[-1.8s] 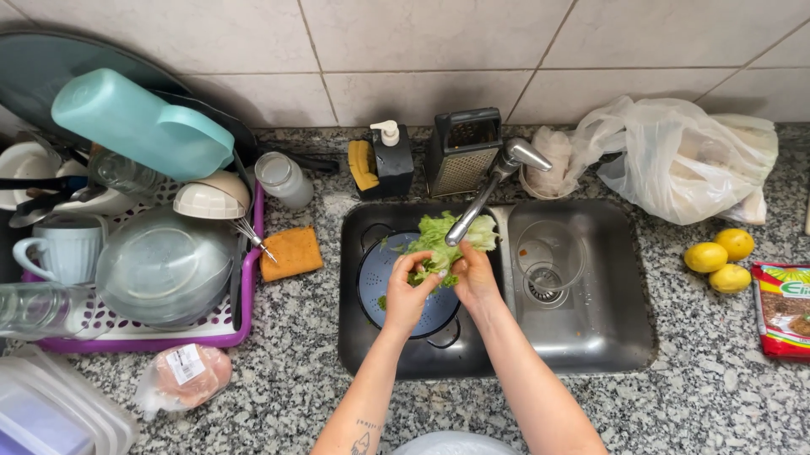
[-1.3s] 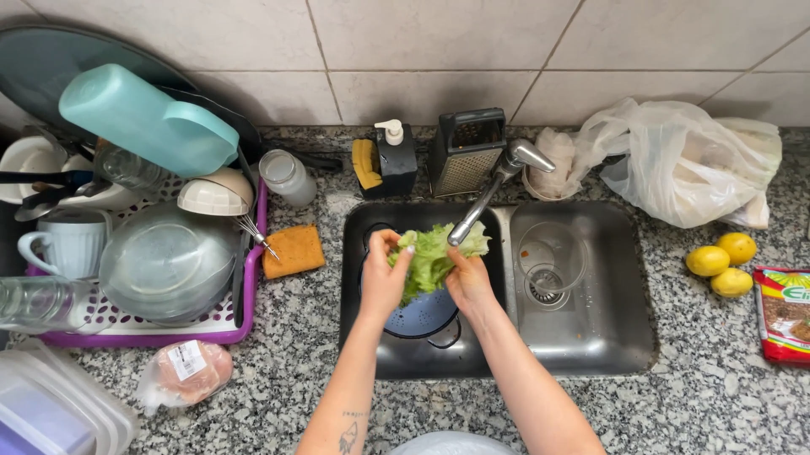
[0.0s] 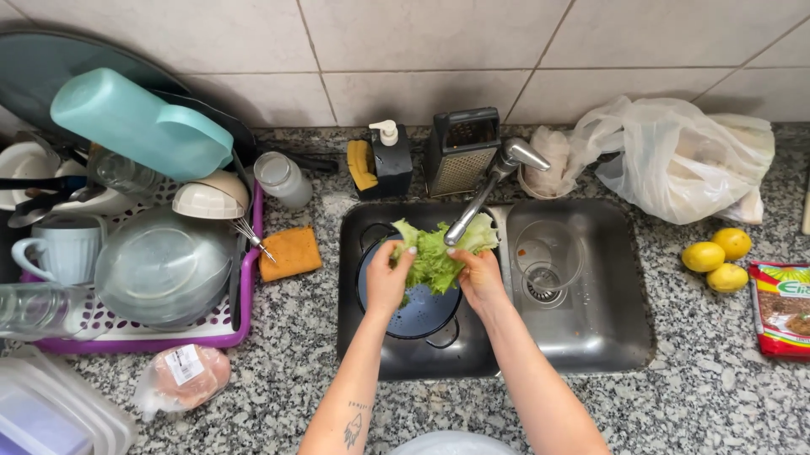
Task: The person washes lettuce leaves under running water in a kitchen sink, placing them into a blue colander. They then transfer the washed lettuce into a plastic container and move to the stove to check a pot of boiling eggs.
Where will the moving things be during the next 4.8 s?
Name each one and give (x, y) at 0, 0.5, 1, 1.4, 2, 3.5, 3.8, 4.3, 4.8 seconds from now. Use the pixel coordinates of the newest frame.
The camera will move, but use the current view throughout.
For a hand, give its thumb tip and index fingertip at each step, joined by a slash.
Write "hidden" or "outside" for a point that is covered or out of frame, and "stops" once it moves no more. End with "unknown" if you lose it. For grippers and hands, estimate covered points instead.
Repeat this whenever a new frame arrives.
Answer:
left hand: (413, 249)/(409, 248) (425, 261)/(418, 246) (420, 231)/(428, 230) (439, 250)/(431, 227) (386, 243)/(382, 227) (432, 264)/(431, 267) (408, 268)/(407, 262) (427, 264)/(426, 267) (386, 247)/(399, 250)
right hand: (450, 255)/(459, 241) (453, 245)/(456, 236) (434, 248)/(448, 231) (452, 247)/(465, 234) (462, 245)/(463, 237) (445, 248)/(460, 242) (441, 247)/(458, 244) (442, 246)/(455, 242) (449, 245)/(451, 239)

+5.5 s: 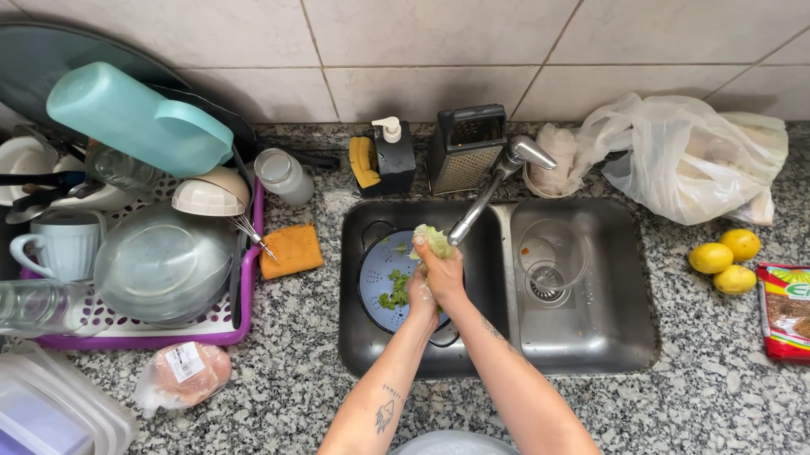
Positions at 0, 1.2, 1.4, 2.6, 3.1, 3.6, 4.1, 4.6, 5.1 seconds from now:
bunch of green lettuce leaves: (430, 257) (452, 299) (456, 291) (434, 259) (435, 247) (437, 244) (443, 254) (436, 254) (436, 247)
left hand: (423, 255)/(426, 254) (404, 231)/(404, 234) (396, 239)/(395, 236) (404, 235)/(425, 230) (424, 233)/(448, 244) (423, 232)/(449, 242) (417, 230)/(446, 239) (410, 227)/(441, 235) (414, 237)/(446, 241)
right hand: (415, 241)/(421, 243) (423, 270)/(434, 288) (421, 272)/(435, 281) (424, 234)/(434, 233) (413, 231)/(425, 228) (422, 220)/(430, 243) (438, 232)/(447, 224) (441, 235)/(445, 227) (421, 223)/(429, 249)

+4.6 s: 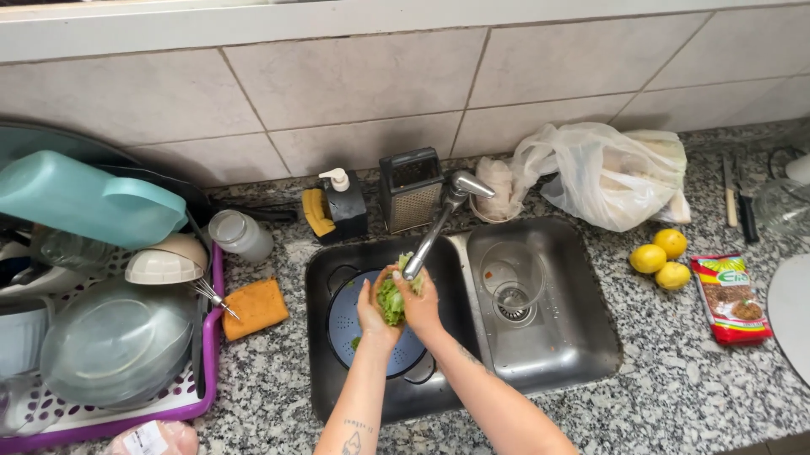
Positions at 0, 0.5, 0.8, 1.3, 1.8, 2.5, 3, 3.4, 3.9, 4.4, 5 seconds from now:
bunch of green lettuce leaves: (396, 293) (396, 286) (398, 282) (392, 300) (392, 287) (398, 295) (399, 298) (412, 314) (421, 299) (410, 302) (391, 314)
left hand: (368, 270)/(401, 273) (374, 280)/(406, 279) (373, 279)/(408, 276) (357, 280)/(394, 275) (391, 280)/(410, 278) (388, 286)/(407, 282) (383, 282)/(408, 281) (394, 303)/(422, 305) (394, 295)/(431, 301) (374, 297)/(418, 309) (420, 363)/(414, 316)
right hand: (397, 274)/(400, 266) (376, 266)/(387, 290) (383, 260)/(394, 285) (380, 286)/(387, 283) (382, 270)/(390, 275) (383, 266)/(390, 290) (386, 276)/(391, 277) (389, 304)/(404, 324) (395, 288)/(415, 335) (385, 284)/(403, 330) (357, 298)/(359, 282)

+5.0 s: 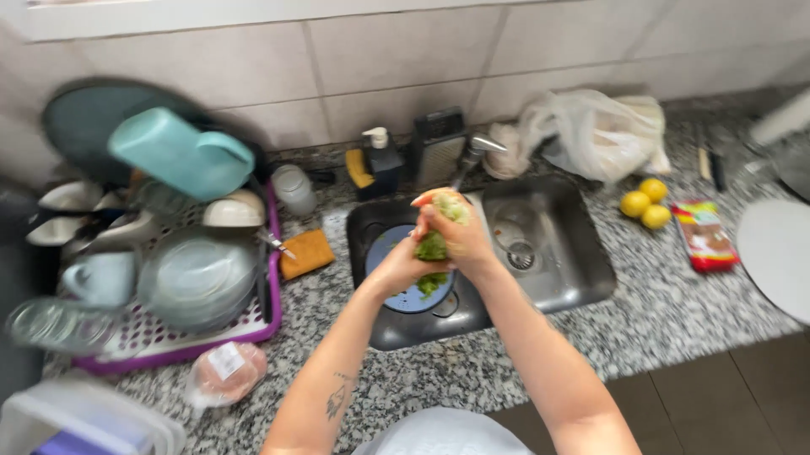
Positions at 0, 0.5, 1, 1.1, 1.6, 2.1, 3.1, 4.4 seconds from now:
bunch of green lettuce leaves: (439, 230) (448, 226) (451, 233) (455, 224) (445, 252) (461, 249) hidden outside
left hand: (462, 271)/(451, 242) (474, 278)/(472, 263) (448, 252)/(446, 252) (464, 253)/(456, 237) (396, 226)/(436, 235) (438, 248)/(438, 269) (420, 148)/(477, 149) outside
right hand: (419, 207)/(417, 200) (448, 186)/(440, 229) (458, 185)/(449, 219) (436, 207)/(446, 201) (435, 222)/(446, 225) (447, 224)/(455, 260) unknown

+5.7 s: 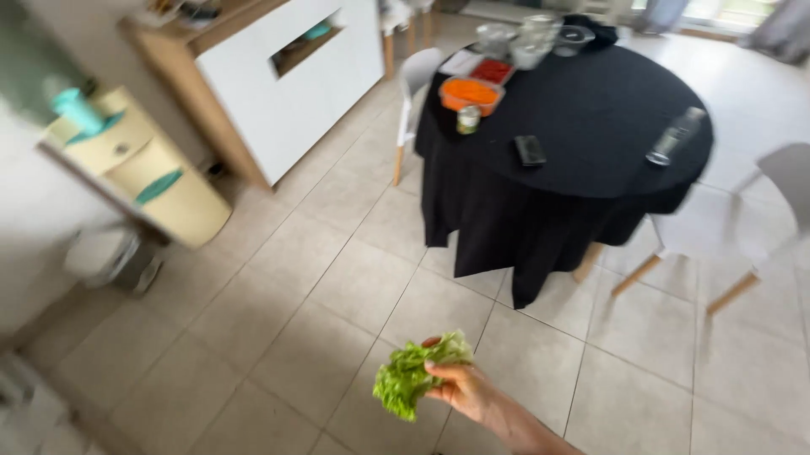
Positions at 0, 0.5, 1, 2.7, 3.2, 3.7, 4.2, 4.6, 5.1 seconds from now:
bunch of green lettuce leaves: (420, 372) (351, 344) (144, 435) outside outside hidden hidden hidden hidden
right hand: (425, 374)/(424, 353) (363, 340)/(352, 325) (143, 430)/(138, 431) outside unknown

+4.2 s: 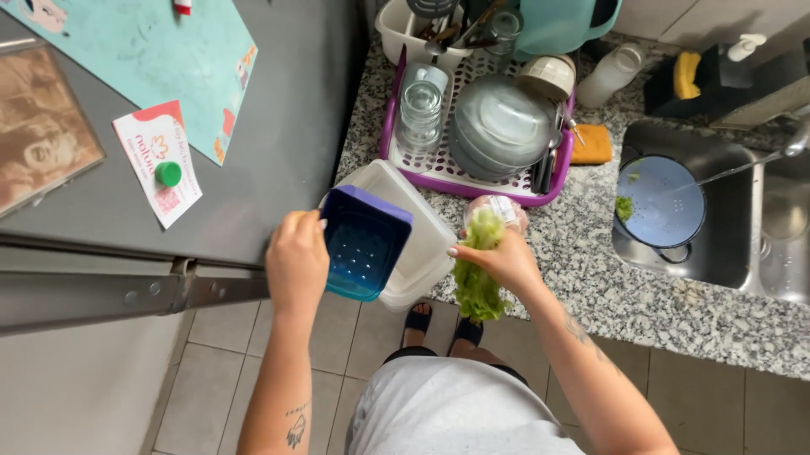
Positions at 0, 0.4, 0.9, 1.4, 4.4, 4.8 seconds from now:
bunch of green lettuce leaves: (481, 265) (531, 248) (654, 340) outside hidden hidden
clear rectangular plastic container: (397, 231) (450, 195) (605, 245) (689, 368) hidden hidden
nested purple and teal plastic tubs: (362, 243) (341, 256) (385, 244) (396, 224) stops
left hand: (321, 224)/(319, 219) (291, 248)/(283, 232) (361, 221)/(353, 202) (687, 378)/(678, 318) outside outside
right hand: (451, 258)/(467, 244) (521, 233)/(538, 231) (658, 306)/(671, 309) outside outside outside

